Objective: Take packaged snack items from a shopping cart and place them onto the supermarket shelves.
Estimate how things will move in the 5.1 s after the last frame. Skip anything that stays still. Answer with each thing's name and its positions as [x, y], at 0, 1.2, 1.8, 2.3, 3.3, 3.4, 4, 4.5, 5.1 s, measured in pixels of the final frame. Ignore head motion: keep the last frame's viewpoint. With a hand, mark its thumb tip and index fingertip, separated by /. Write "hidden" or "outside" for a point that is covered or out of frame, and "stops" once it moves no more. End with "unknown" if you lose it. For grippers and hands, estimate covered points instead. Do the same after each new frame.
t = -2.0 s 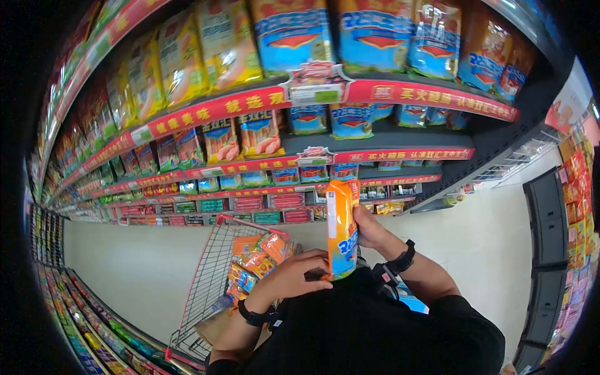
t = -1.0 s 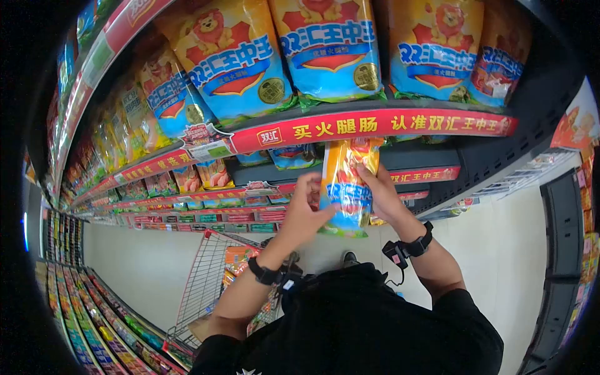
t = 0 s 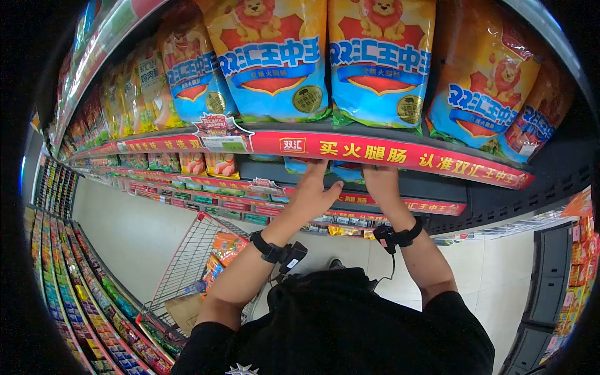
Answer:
orange and blue sausage pack: [348, 172] [369, 183] [363, 176] stops
orange sausage pack with clear window: hidden [258, 265] [258, 265] [258, 265] [254, 259] [257, 258] [211, 267] [233, 281] [284, 274]
left hand: [339, 180]/[331, 152] outside/[189, 356] [228, 294]/[232, 295] [234, 294]/[238, 297] [251, 257]/[250, 251] [253, 257]/[254, 252] [207, 270]/[205, 261] [202, 274]/[202, 254] [276, 283]/[281, 264]
right hand: [362, 159]/[363, 150] [372, 185]/[385, 170] [283, 241]/[285, 236] [247, 280]/[245, 277] [273, 296]/[273, 293] [271, 295]/[271, 292] [234, 278]/[235, 279] [229, 280]/[235, 263] [299, 286]/[306, 271]

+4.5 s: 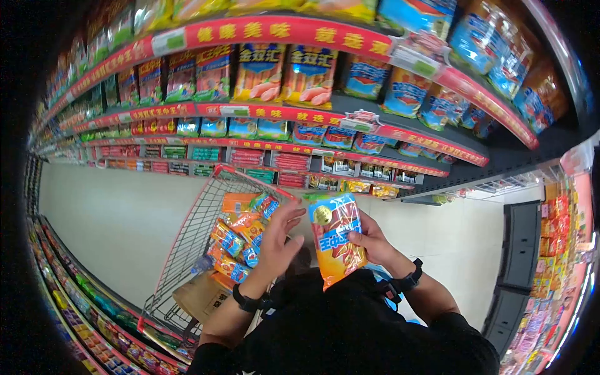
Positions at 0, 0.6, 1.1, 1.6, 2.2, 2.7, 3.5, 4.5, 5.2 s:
orange sausage pack with clear window: [337, 237] [433, 202] [477, 186] [492, 206] [474, 202] [437, 176] [404, 145] [396, 153] [401, 160]
left hand: [303, 236]/[299, 205] [433, 212]/[433, 192] [487, 196]/[487, 175] [507, 194]/[512, 175] [493, 169]/[492, 168] [437, 172]/[428, 163] [409, 144]/[405, 133] [392, 178]/[389, 165] [323, 246]/[322, 240]
right hand: [349, 233]/[340, 211] [451, 211]/[459, 193] [486, 201]/[472, 178] [500, 187]/[478, 174] [480, 174]/[460, 174] [453, 174]/[443, 168] [414, 147]/[416, 143] [408, 157]/[412, 150] [410, 183]/[412, 175]

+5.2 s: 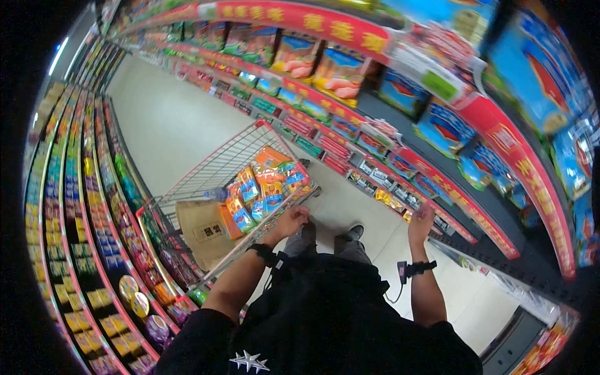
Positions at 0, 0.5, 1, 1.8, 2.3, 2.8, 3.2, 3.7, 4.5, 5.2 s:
orange and blue sausage pack: [238, 213] [238, 213] [238, 213] [242, 212] [245, 191] [290, 214] [374, 247] [415, 240] [519, 182] [504, 171]
left hand: [305, 217]/[309, 212] [255, 208]/[258, 207] [238, 214]/[239, 214] [243, 211]/[239, 204] [242, 190]/[244, 183] [273, 186]/[266, 184] [377, 208]/[374, 215] [427, 203]/[426, 193] [522, 181]/[526, 153] [482, 181]/[491, 163]
right hand: [419, 209]/[426, 202] [308, 207]/[309, 205] [261, 208]/[262, 207] [259, 209]/[261, 209] [248, 184]/[255, 179] [303, 201]/[296, 197] [382, 222]/[362, 212] [431, 226]/[416, 211] [532, 189]/[543, 181] [528, 178]/[531, 174]

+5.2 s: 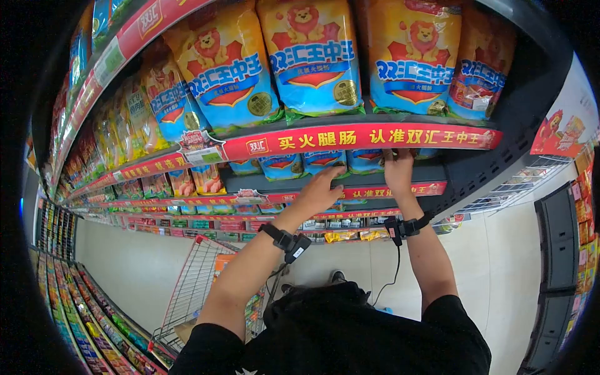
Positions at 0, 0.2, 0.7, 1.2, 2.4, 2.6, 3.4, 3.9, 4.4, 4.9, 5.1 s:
orange and blue sausage pack: [367, 160] [365, 161] [363, 148] stops
orange sausage pack with clear window: [251, 272] [251, 272] [251, 272] [251, 272] [255, 271] [260, 275] [223, 264] [304, 273] [309, 294] [281, 307] [271, 298]
left hand: [342, 187]/[343, 168] [340, 182]/[342, 170] [220, 247]/[222, 240] [226, 287]/[225, 285] [245, 270]/[244, 269] [249, 273]/[249, 274] [204, 289]/[207, 290] [289, 308]/[294, 304] [295, 285]/[296, 247] [249, 282]/[262, 273] [237, 270]/[249, 260]
right hand: [385, 145]/[389, 140] [385, 148]/[388, 144] [362, 201]/[362, 196] [249, 278]/[247, 275] [259, 302]/[259, 301] [257, 302]/[257, 300] [233, 267]/[217, 277] [311, 281]/[301, 264] [321, 302]/[310, 279] [296, 293]/[282, 293] [283, 288]/[273, 285]

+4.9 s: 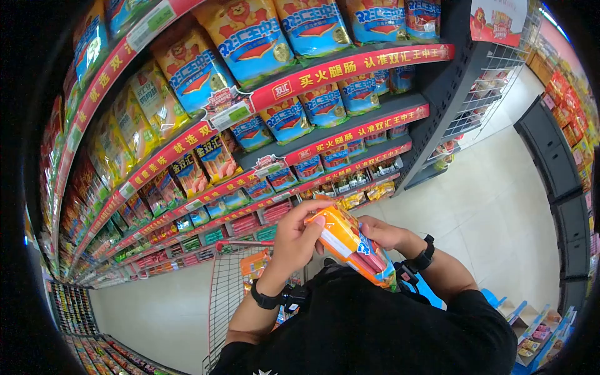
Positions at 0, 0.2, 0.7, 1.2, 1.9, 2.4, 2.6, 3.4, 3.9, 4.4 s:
orange sausage pack with clear window: [353, 246] [338, 245] [312, 224] [347, 207] [381, 162] [382, 167] [380, 172] [394, 171] [397, 162] [397, 162]
left hand: [322, 217]/[329, 204] [301, 217]/[309, 204] [304, 226]/[303, 212] [335, 202]/[337, 200] [374, 159]/[369, 156] [379, 172]/[367, 161] [380, 180]/[366, 171] [391, 174]/[380, 166] [349, 257]/[347, 252] [315, 333]/[306, 329]
right hand: [362, 225]/[344, 240] [347, 228]/[331, 239] [315, 225]/[316, 210] [351, 204]/[348, 202] [383, 153]/[381, 148] [382, 166]/[380, 160] [383, 170]/[382, 165] [397, 164]/[399, 161] [411, 164]/[413, 163] [423, 200]/[422, 198]

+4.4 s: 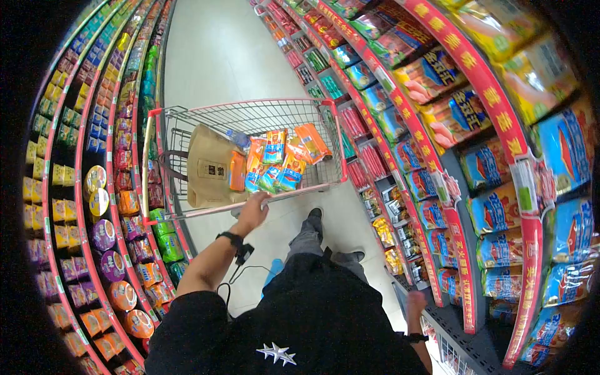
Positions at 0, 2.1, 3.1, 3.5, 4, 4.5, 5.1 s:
orange and blue sausage pack: [292, 171] [292, 171] [297, 161] [289, 139] [426, 223] [456, 303] [464, 325]
left hand: [268, 209]/[270, 198] [277, 188]/[279, 186] [288, 173]/[284, 175] [281, 140]/[280, 147] [385, 241]/[387, 241] [478, 295]/[473, 290] [499, 316]/[491, 314]
right hand: [409, 294]/[411, 293] [354, 306]/[348, 308] [341, 297]/[342, 297] [367, 270]/[370, 275] [441, 231]/[422, 216] [475, 305]/[470, 280] [481, 325]/[478, 300]

